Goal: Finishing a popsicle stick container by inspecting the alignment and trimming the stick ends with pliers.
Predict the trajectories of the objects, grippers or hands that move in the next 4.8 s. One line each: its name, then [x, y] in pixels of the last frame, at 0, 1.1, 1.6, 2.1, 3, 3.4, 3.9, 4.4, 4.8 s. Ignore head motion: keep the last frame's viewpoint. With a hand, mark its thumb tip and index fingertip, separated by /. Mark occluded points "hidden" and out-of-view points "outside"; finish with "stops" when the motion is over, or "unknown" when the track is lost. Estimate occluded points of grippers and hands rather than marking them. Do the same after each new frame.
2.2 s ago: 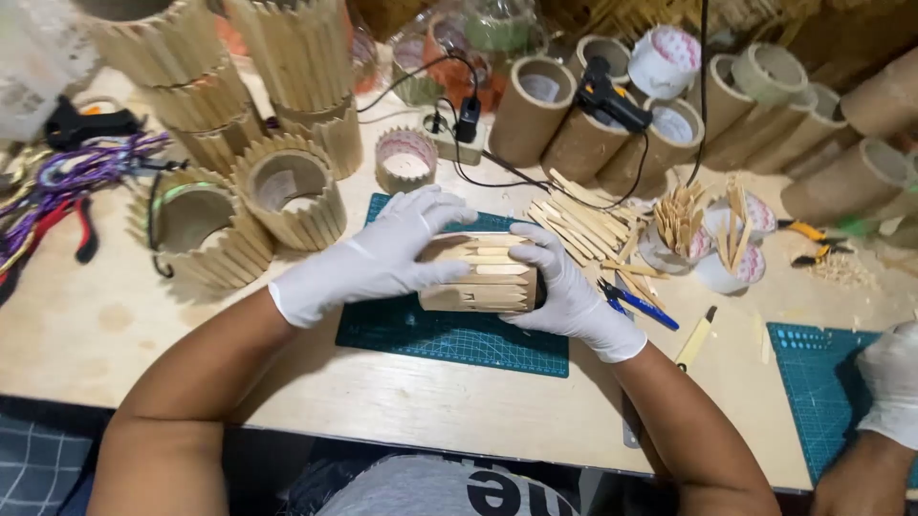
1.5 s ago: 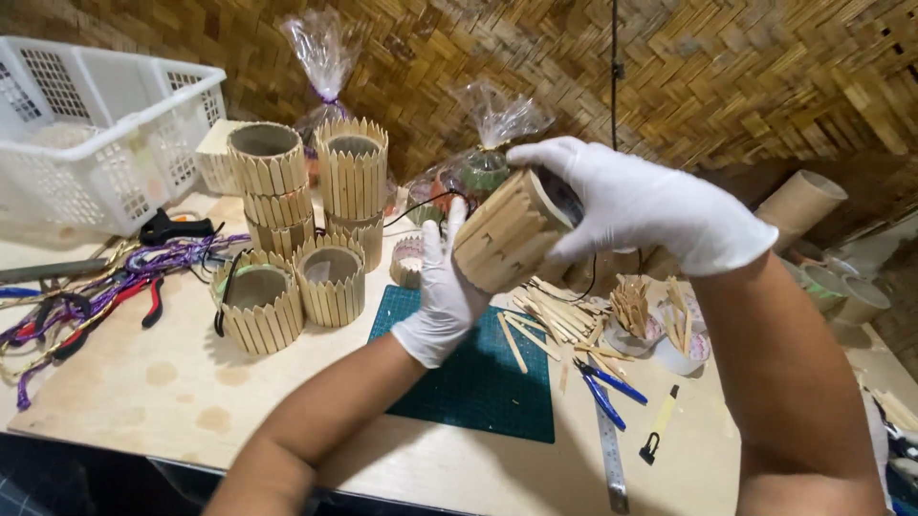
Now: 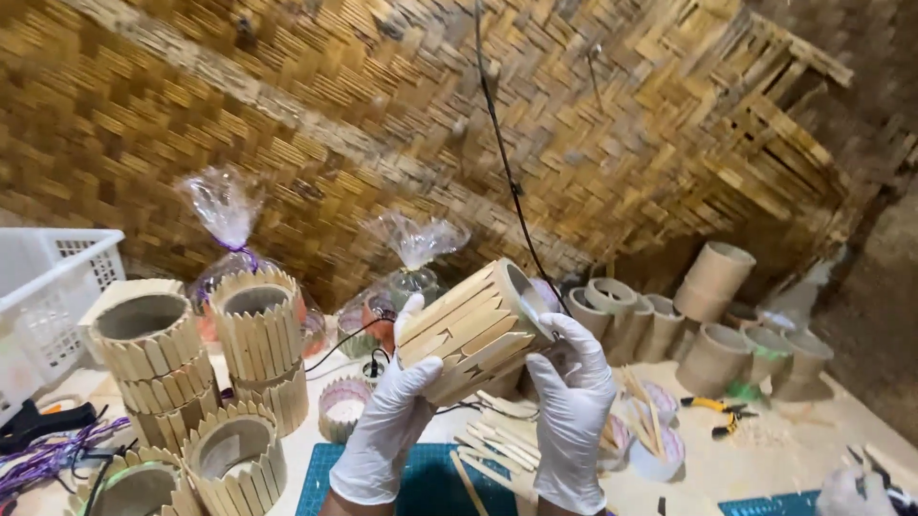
cardboard tube covered in popsicle sticks: [470, 333] [447, 337] [435, 334] [400, 315] [439, 335] [418, 332] [451, 350] [452, 356] [455, 356]
left hand: [437, 358]/[420, 297] [446, 403]/[384, 317] [437, 402]/[384, 330] [383, 350]/[340, 294] [437, 387]/[385, 312] [417, 385]/[360, 309] [451, 415]/[403, 335] stops
right hand: [528, 352]/[554, 316] [534, 366]/[544, 337] [529, 347]/[521, 344] [586, 338]/[584, 316] [525, 347]/[523, 345] [636, 331]/[627, 338] [530, 367]/[538, 350] [528, 368]/[532, 361] [543, 365]/[540, 360]

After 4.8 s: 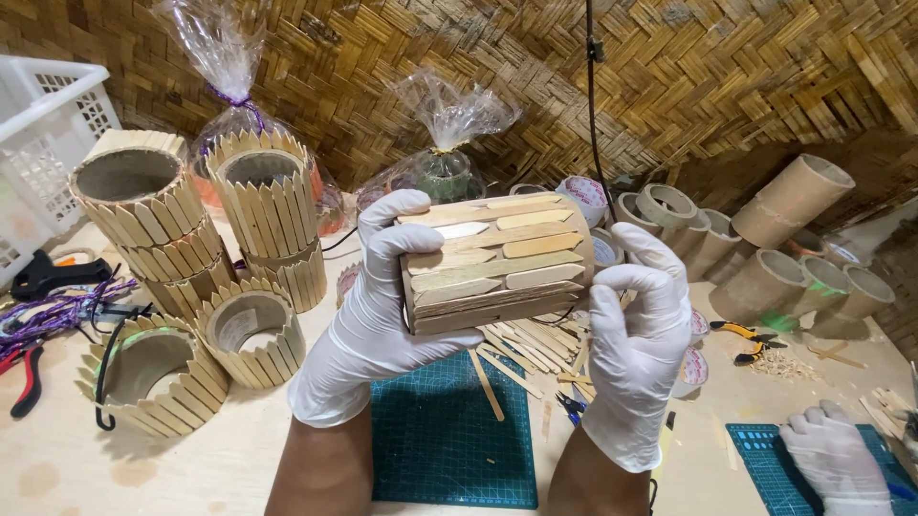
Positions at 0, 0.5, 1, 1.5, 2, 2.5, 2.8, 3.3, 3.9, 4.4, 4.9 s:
cardboard tube covered in popsicle sticks: [495, 262] [491, 263] [496, 269] [492, 266] [492, 266] [491, 265] [490, 264] [485, 263] [461, 247] [446, 237] [456, 250]
left hand: [485, 332]/[433, 240] [481, 332]/[429, 243] [482, 340]/[436, 247] [482, 332]/[431, 247] [479, 333]/[432, 246] [479, 336]/[428, 247] [477, 335]/[427, 246] [475, 333]/[424, 245] [455, 330]/[398, 227] [430, 301]/[374, 192] [433, 314]/[389, 200]
right hand: [603, 285]/[599, 278] [567, 295]/[587, 278] [583, 292]/[585, 287] [590, 294]/[588, 282] [579, 292]/[581, 285] [588, 297]/[592, 287] [558, 297]/[577, 285] [602, 292]/[596, 283] [713, 260]/[709, 264] [608, 293]/[614, 268] [551, 283]/[543, 277]

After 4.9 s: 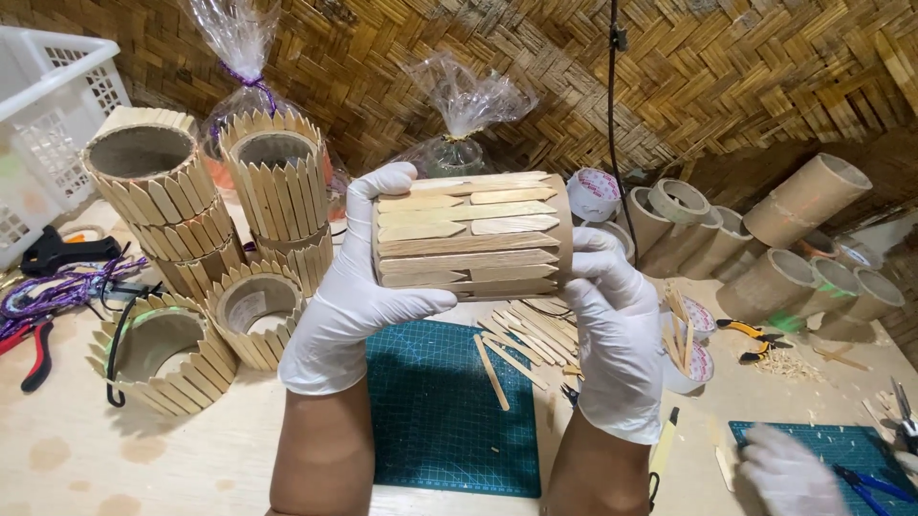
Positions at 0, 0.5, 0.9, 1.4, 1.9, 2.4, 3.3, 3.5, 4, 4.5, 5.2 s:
cardboard tube covered in popsicle sticks: [472, 236] [454, 221] [443, 208] [453, 199] [459, 200] [441, 185] [479, 189] [453, 170] [433, 159] [500, 192] [504, 193]
left hand: [448, 301]/[405, 183] [433, 286]/[385, 171] [418, 263]/[373, 162] [439, 253]/[376, 158] [435, 250]/[378, 159] [394, 225]/[362, 152] [407, 210]/[425, 182] [376, 193]/[402, 162] [353, 186]/[398, 149] [416, 213]/[454, 179] [462, 230]/[431, 163]
right hand: [566, 274]/[558, 267] [650, 309]/[622, 311] [612, 313]/[612, 307] [553, 273]/[543, 255] [510, 279]/[560, 183] [550, 251]/[552, 237] [526, 263]/[519, 259] [596, 256]/[588, 266] [743, 265]/[761, 238] [508, 274]/[551, 188] [510, 268]/[517, 245]

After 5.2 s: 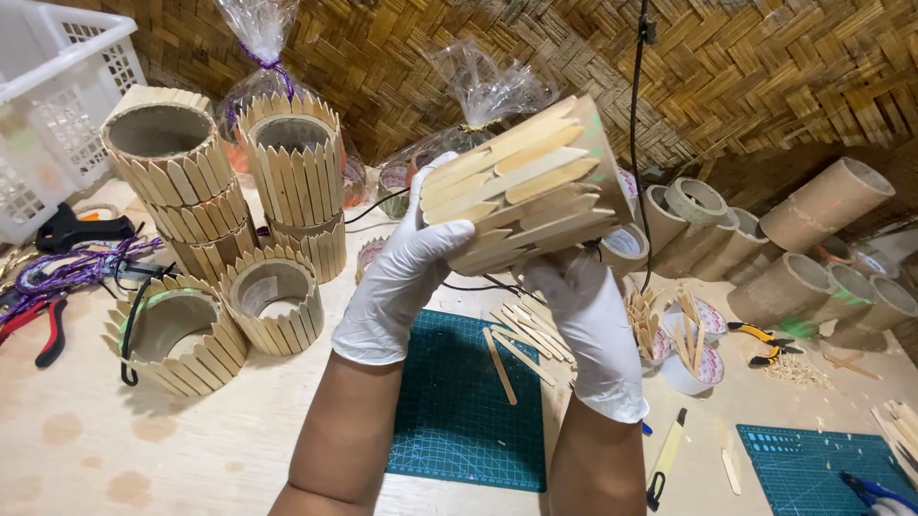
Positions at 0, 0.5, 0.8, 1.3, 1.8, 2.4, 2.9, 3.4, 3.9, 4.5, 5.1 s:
cardboard tube covered in popsicle sticks: [522, 186] [435, 131] [437, 134] [526, 217] [467, 169] [407, 125] [448, 136] [454, 144] [475, 135] [466, 142] [521, 185]
left hand: [480, 223]/[449, 154] [402, 193]/[412, 146] [410, 202]/[425, 153] [473, 236]/[471, 174] [413, 193]/[409, 148] [339, 173]/[349, 140] [373, 189]/[371, 156] [398, 181]/[392, 148] [414, 181]/[416, 145] [403, 185]/[389, 149] [488, 241]/[440, 147]
right hand: [525, 263]/[533, 240] [734, 268]/[710, 269] [692, 288]/[789, 223] [537, 279]/[583, 188] [630, 242]/[611, 252] [719, 258]/[703, 213] [633, 271]/[631, 261] [626, 247]/[608, 241] [609, 263]/[614, 238] [638, 252]/[631, 235] [617, 265]/[650, 238]

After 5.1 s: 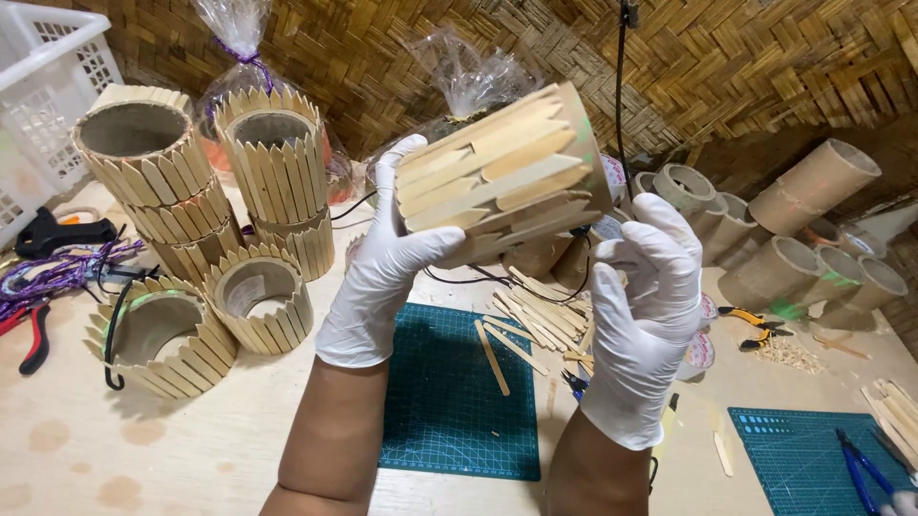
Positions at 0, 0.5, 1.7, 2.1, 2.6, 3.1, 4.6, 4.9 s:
cardboard tube covered in popsicle sticks: [501, 176] [529, 197] [520, 189] [522, 188] [526, 196] [523, 196] [528, 237] [521, 232]
left hand: [468, 234]/[418, 140] [499, 269]/[443, 152] [489, 260]/[424, 143] [489, 266]/[429, 149] [495, 271]/[436, 152] [490, 272]/[433, 152] [481, 313]/[447, 188] [476, 311]/[438, 184]
right hand: [598, 256]/[631, 227] [587, 245]/[620, 240] [615, 282]/[632, 291] [585, 259]/[616, 242] [586, 254]/[598, 252] [577, 283]/[589, 281] [641, 258]/[630, 254] [634, 271]/[644, 262]

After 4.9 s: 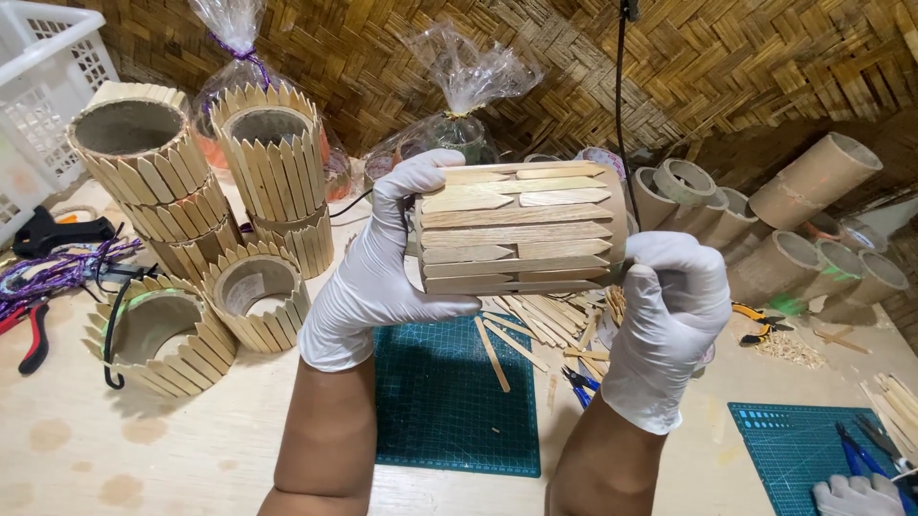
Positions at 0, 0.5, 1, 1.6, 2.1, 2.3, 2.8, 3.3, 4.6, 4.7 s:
cardboard tube covered in popsicle sticks: [521, 228] [529, 225] [534, 227] [542, 248] [531, 228] [540, 229] [538, 228] [536, 226] [517, 158] [527, 166]
left hand: [476, 308]/[437, 179] [492, 304]/[454, 205] [499, 303]/[463, 224] [504, 315]/[497, 240] [498, 298]/[468, 223] [496, 291]/[485, 237] [490, 278]/[490, 241] [488, 273]/[477, 239] [489, 235]/[426, 140] [500, 259]/[431, 142]
right hand: [636, 267]/[646, 258] [632, 262]/[629, 223] [662, 241]/[656, 195] [656, 223]/[652, 223] [643, 258]/[657, 257] [632, 261]/[656, 204] [647, 239]/[648, 199] [616, 255]/[634, 243] [630, 255]/[659, 234] [640, 258]/[682, 232]

